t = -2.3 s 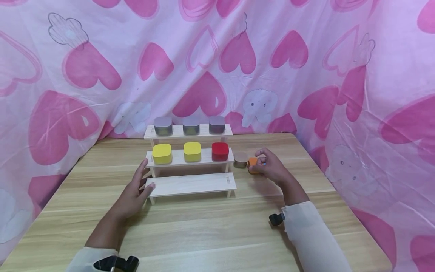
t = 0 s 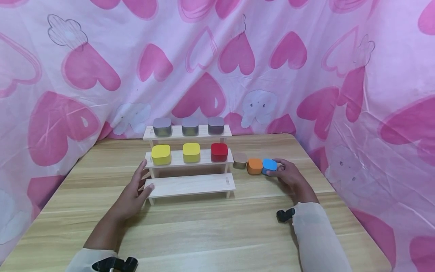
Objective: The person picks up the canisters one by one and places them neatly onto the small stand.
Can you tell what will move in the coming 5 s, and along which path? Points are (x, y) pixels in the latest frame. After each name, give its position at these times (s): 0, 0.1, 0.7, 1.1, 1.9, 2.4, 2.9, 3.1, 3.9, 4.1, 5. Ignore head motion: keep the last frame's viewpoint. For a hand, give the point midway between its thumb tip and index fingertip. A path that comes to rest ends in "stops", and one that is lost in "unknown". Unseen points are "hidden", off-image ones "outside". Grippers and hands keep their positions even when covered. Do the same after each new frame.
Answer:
blue square canister: (270, 167) (270, 167) (271, 166) (274, 160) (261, 151) (246, 153) (230, 154) (221, 155) (178, 172) (170, 174) (162, 182)
right hand: (271, 167) (271, 167) (272, 167) (275, 159) (262, 152) (248, 152) (230, 153) (222, 154) (176, 171) (167, 175) (158, 185)

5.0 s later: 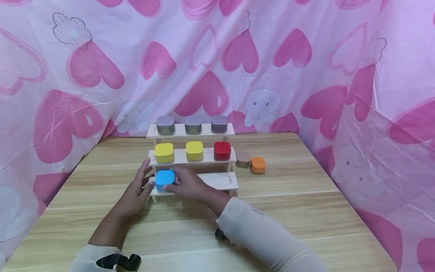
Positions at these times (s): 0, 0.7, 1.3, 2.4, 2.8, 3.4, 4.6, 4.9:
right hand: (161, 183) (160, 181) (166, 182) (211, 189) (226, 173) (251, 150) (260, 163) (259, 163)

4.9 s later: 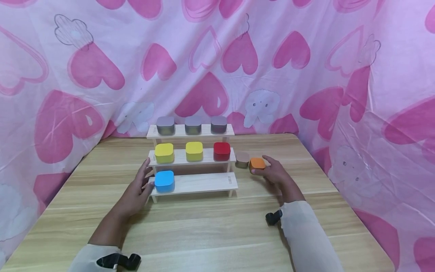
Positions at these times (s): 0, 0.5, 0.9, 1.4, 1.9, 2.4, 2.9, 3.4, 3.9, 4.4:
orange square canister: (257, 165) (257, 165) (257, 166) (259, 164) (262, 162) (261, 152) (251, 144) (231, 148) (210, 155) (198, 168)
right hand: (259, 164) (259, 165) (259, 166) (261, 165) (264, 161) (263, 152) (252, 144) (231, 147) (209, 155) (198, 171)

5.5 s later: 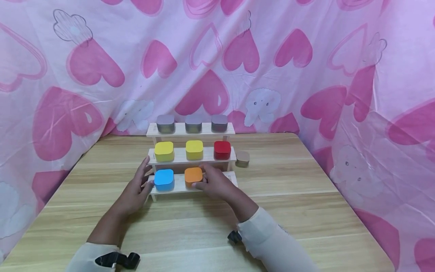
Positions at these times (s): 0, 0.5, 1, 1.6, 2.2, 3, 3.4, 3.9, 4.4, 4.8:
right hand: (194, 179) (194, 178) (196, 178) (215, 179) (238, 145) (253, 138) (253, 146) (249, 155) (244, 159) (244, 160)

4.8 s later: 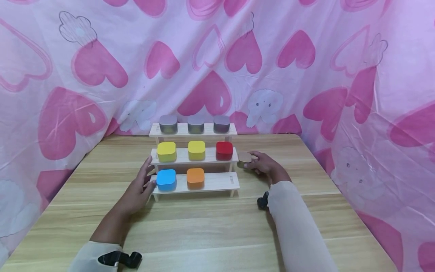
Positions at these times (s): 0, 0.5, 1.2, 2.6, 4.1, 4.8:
gold square canister: (245, 159) (246, 159) (252, 157) (237, 160) (222, 177) (223, 177)
right hand: (246, 161) (247, 160) (253, 159) (237, 162) (221, 178) (222, 180)

